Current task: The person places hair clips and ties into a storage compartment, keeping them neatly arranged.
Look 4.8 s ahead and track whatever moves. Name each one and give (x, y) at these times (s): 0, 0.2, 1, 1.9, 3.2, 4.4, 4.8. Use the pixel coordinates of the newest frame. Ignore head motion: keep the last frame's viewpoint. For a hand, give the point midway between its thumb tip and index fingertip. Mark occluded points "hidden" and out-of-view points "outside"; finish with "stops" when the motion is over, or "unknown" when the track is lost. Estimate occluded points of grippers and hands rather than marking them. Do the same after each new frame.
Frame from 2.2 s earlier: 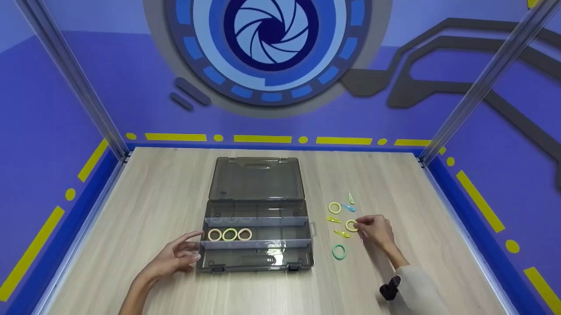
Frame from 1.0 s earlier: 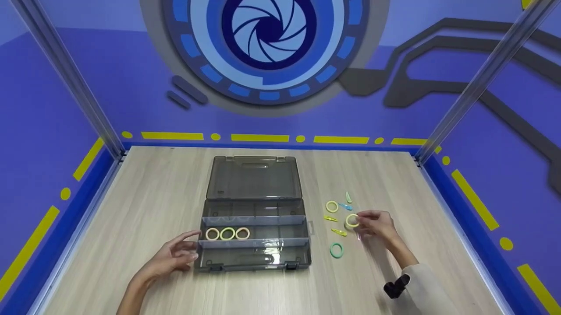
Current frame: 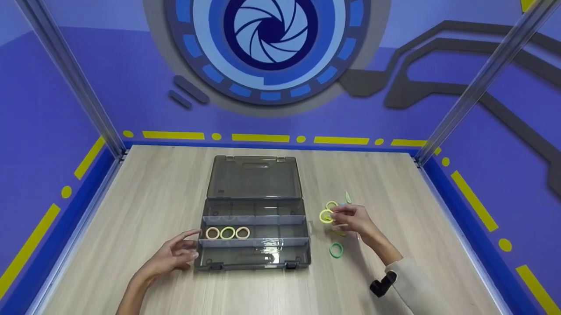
yellow hair tie: (327, 216) (317, 217) (278, 224) (262, 231) (257, 233) stops
right hand: (334, 216) (325, 217) (286, 225) (271, 232) (274, 225) (342, 233) (341, 244)

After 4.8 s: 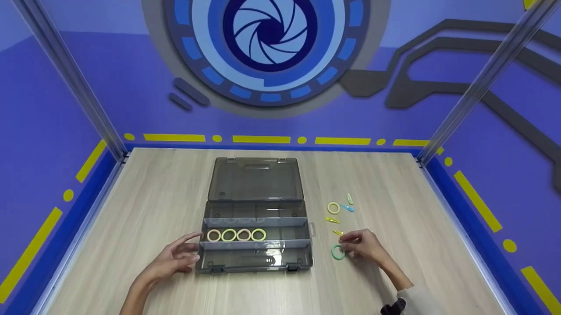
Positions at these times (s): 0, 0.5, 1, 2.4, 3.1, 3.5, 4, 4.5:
teal hair tie: (338, 252) (338, 252) (339, 254) (321, 228) (290, 226) (278, 231) stops
right hand: (343, 245) (342, 249) (342, 249) (327, 227) (298, 225) (284, 230) stops

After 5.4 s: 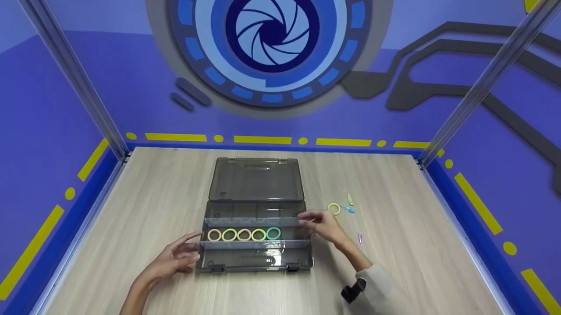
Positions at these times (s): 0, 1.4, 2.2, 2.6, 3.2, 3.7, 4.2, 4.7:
right hand: (303, 223) (342, 213) (339, 210) (338, 208) (334, 205) (336, 209) (341, 212) (334, 213)

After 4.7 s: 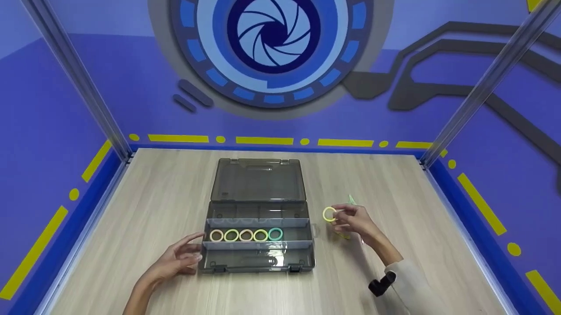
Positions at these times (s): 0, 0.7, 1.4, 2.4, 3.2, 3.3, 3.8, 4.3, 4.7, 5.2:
yellow hair tie: (330, 214) (308, 221) (291, 227) (291, 240) stops
yellow hair clip: (334, 221) (334, 221) (334, 221) (334, 221) (334, 221) (334, 221) (333, 221) (333, 220) (332, 218) (325, 206)
right hand: (336, 214) (315, 221) (297, 227) (297, 227) (338, 214) (340, 215) (337, 221) (336, 222) (335, 221) (330, 211)

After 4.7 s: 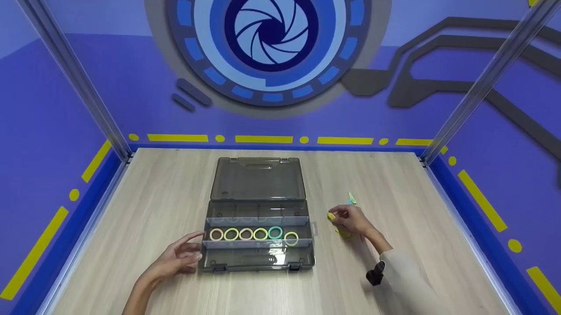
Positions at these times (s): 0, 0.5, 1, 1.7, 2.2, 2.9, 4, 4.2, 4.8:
yellow hair clip: (331, 216) (325, 204) (298, 201) (257, 204) (238, 207) (222, 213) (225, 217) stops
right hand: (335, 219) (330, 209) (303, 204) (262, 209) (244, 211) (229, 216) (236, 212) (247, 205) (303, 195)

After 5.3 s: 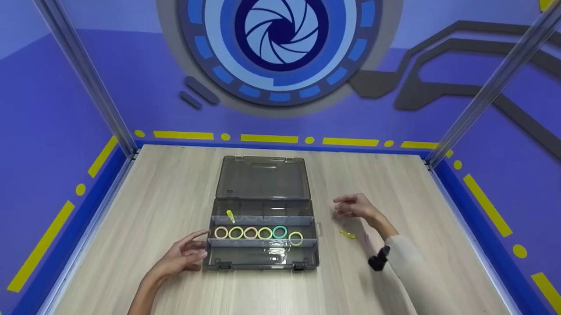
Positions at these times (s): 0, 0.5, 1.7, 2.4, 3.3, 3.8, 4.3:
light blue hair clip: (354, 206) (354, 206) (351, 208) (350, 209) (352, 207) (348, 207) (332, 201)
right hand: (339, 207) (354, 220) (354, 213) (353, 213) (355, 212) (351, 210) (337, 205)

